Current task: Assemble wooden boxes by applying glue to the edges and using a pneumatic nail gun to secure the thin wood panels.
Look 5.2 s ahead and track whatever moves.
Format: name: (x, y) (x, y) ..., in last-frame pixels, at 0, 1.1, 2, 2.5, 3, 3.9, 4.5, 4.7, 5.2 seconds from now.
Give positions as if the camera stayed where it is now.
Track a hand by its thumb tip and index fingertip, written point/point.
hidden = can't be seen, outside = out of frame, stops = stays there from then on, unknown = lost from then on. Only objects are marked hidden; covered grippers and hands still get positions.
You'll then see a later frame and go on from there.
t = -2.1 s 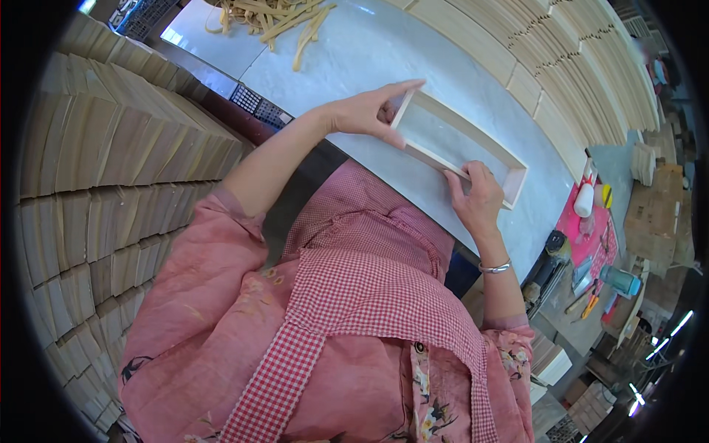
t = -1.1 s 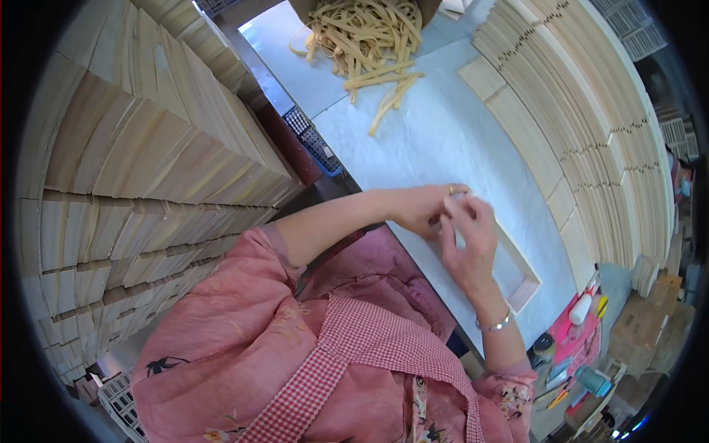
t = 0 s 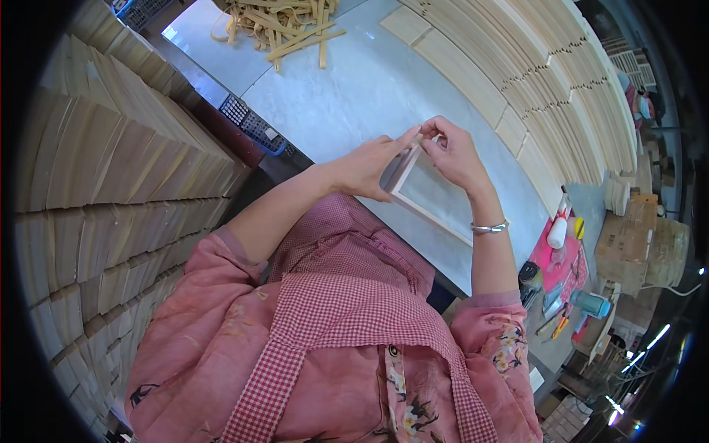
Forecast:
rectangular wooden box frame: (438, 194) (447, 198) (447, 199) (450, 201) (452, 201) (457, 211) (447, 196) stops
tan rubber band: (423, 140) (431, 234) (389, 162) (381, 168) (410, 184) (465, 215) hidden hidden hidden
left hand: (386, 196)/(413, 129) (378, 192)/(402, 140) (379, 194)/(406, 142) (365, 184)/(399, 138) (379, 192)/(385, 174) (392, 145)/(384, 154) (367, 133)/(368, 127) (333, 125)/(333, 120) (321, 138)/(325, 133)
right hand: (429, 140)/(426, 132) (468, 260)/(475, 246) (506, 222)/(511, 215) (422, 185)/(445, 159) (420, 181)/(443, 157) (509, 252)/(503, 242) (514, 230)/(498, 228) (538, 238)/(539, 239) (548, 228)/(554, 236)

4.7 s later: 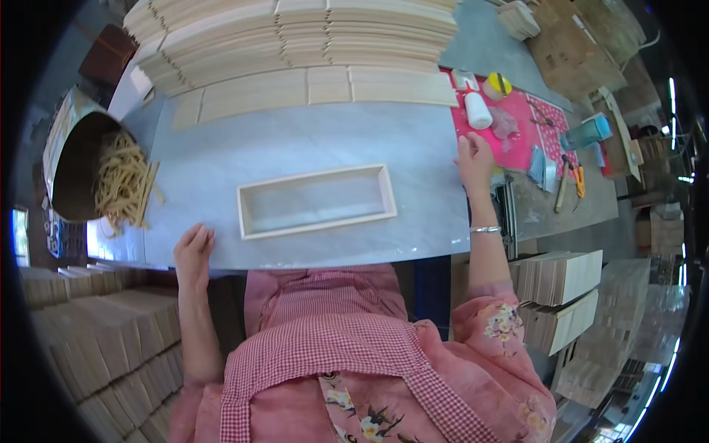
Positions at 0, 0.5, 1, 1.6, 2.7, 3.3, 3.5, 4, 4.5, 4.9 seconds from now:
white glue bottle with red nozzle: (476, 109) (477, 107) (483, 119) (319, 219) (293, 179) (346, 173) (380, 174) (436, 175) (449, 189) (449, 217)
left hand: (201, 229)/(203, 223) (203, 243)/(204, 237) (211, 247)/(211, 234) (216, 274)/(214, 263) (215, 283)/(221, 287) (212, 287)/(222, 297) stops
right hand: (456, 137)/(463, 135) (473, 113)/(488, 114) (490, 129)/(501, 126) (325, 224)/(335, 189) (291, 186)/(307, 154) (346, 175)/(365, 149) (383, 174)/(400, 151) (439, 177)/(457, 161) (454, 191)/(472, 175) (457, 217)/(471, 198)

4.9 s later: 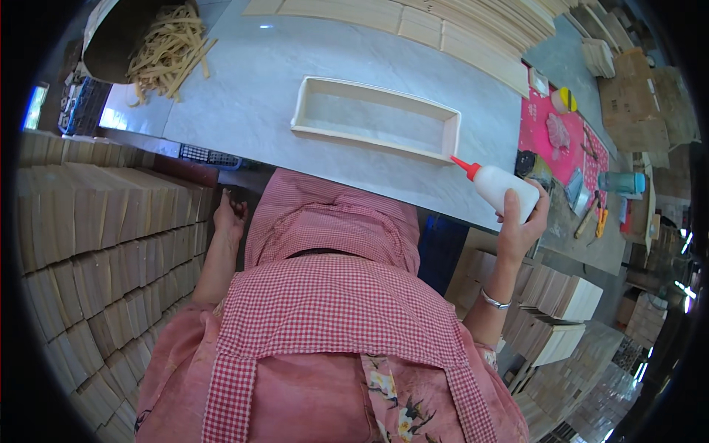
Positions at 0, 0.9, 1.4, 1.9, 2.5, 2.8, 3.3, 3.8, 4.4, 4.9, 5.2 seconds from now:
white glue bottle with red nozzle: (502, 189) (396, 150) (468, 185) (503, 202) (487, 188) (524, 151) (535, 114) (542, 122) stops
thin wooden panel: hidden hidden hidden hidden hidden hidden hidden (552, 339) (630, 274) (354, 148) (357, 114)
left hand: (225, 190)/(233, 198) (230, 202)/(237, 215) (235, 194)/(242, 208) (240, 192)/(245, 204) (238, 196)/(241, 206) (236, 200)/(243, 209) (279, 155)/(285, 162) (294, 150)/(302, 157) (236, 175)/(241, 180) (274, 152)/(285, 140) (278, 125)/(289, 118)
right hand: (512, 191)/(526, 181) (399, 154)/(426, 131) (475, 187)/(495, 174) (511, 205)/(526, 198) (492, 192)/(507, 184) (522, 158)/(538, 161) (533, 117)/(538, 124) (580, 317)/(578, 337) (603, 284)/(617, 294) (380, 192)/(375, 117) (420, 168)/(422, 102)

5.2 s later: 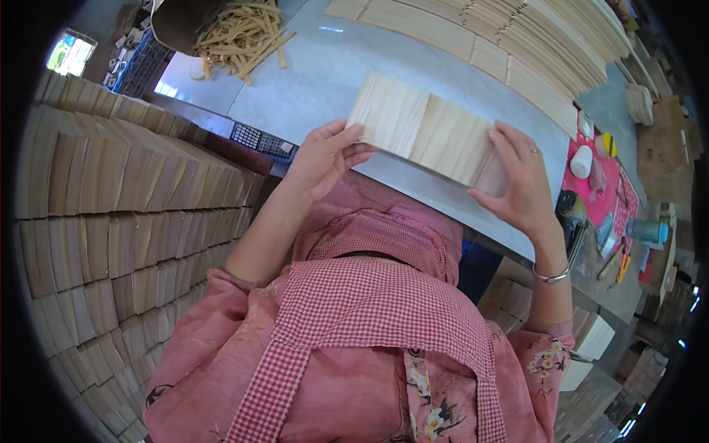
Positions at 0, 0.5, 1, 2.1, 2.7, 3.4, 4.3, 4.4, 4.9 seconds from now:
rectangular wooden box frame: (449, 142) (449, 142) (437, 153) (431, 148) (446, 144) stops
thin wooden panel: (432, 133) (439, 122) (464, 131) (435, 133) (452, 141) stops
left hand: (354, 129)/(364, 124) (365, 145)/(367, 134) (370, 150)/(369, 135) (368, 140)/(362, 132) (363, 141)/(361, 131) (357, 139)/(358, 128) (481, 188)/(481, 163) stops
right hand: (479, 191)/(491, 133) (491, 170)/(497, 118) (513, 184)/(520, 130) (483, 180)/(488, 135) (503, 180)/(516, 154) (503, 200)/(504, 197) (504, 159)/(505, 159) (504, 159)/(505, 159) (503, 159)/(511, 151)

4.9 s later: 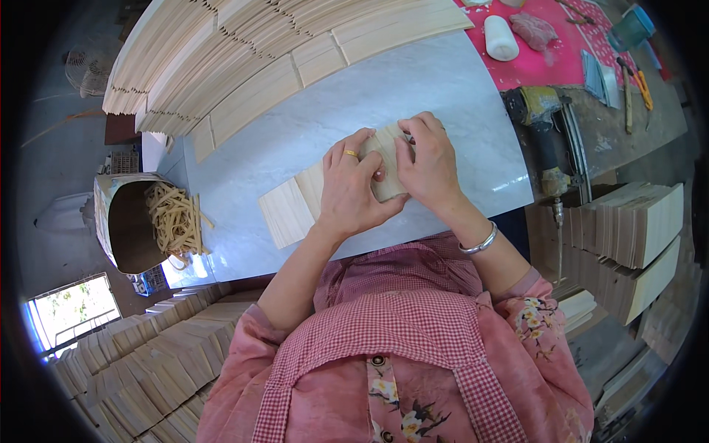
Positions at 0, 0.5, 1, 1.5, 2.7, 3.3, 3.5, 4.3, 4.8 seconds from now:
thin wooden panel: (332, 183) (339, 184) (338, 185) (340, 185) (345, 181) (346, 183) (347, 185) stops
yellow pneumatic nail gun: (541, 126) (541, 126) (541, 126) (541, 126) (497, 189) (493, 173) (483, 155) (469, 133) (448, 103)
left hand: (401, 195)/(378, 181) (398, 193)/(374, 179) (399, 192)/(375, 180) (402, 190)/(378, 181) (410, 179)/(397, 154) (411, 180)/(397, 158) (410, 181)/(398, 160) stops
right hand: (402, 142)/(401, 126) (435, 182)/(435, 180) (434, 183)/(433, 180) (450, 181)/(451, 179) (486, 223)/(501, 227) (473, 214)/(489, 218) (467, 195)/(484, 198) (458, 172)/(480, 176) (442, 143)/(468, 147)

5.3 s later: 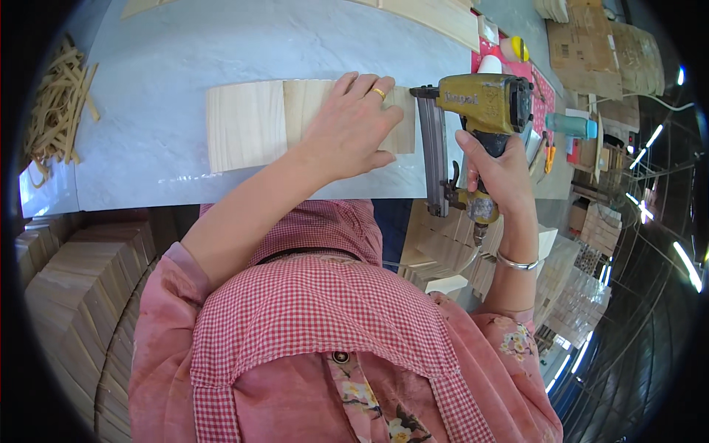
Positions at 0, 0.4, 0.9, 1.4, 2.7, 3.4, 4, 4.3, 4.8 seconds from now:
rectangular wooden box frame: (308, 124) (308, 116) (348, 102) (349, 104) (328, 110) (318, 106) (267, 119) stops
thin wooden panel: (308, 121) (306, 119) (347, 102) (347, 104) (339, 102) (332, 95) (288, 89) stops
yellow pneumatic nail gun: (479, 111) (490, 160) (466, 169) (459, 153) (412, 183) (357, 170) (328, 122) (322, 116) (318, 62)
left hand: (383, 150)/(384, 120) (235, 151)/(239, 83) (284, 134)/(286, 71) (291, 133)/(288, 76) (282, 147)/(289, 73) (285, 145)/(286, 66) (198, 152)/(188, 117) (194, 149)/(183, 117) (197, 151)/(184, 123)
right hand: (460, 135)/(467, 150) (472, 175)/(475, 187) (448, 187)/(453, 195) (443, 176)/(451, 180) (405, 207)/(419, 200) (359, 208)/(378, 188) (346, 170)/(367, 149) (346, 161)/(364, 135) (344, 111)/(365, 93)

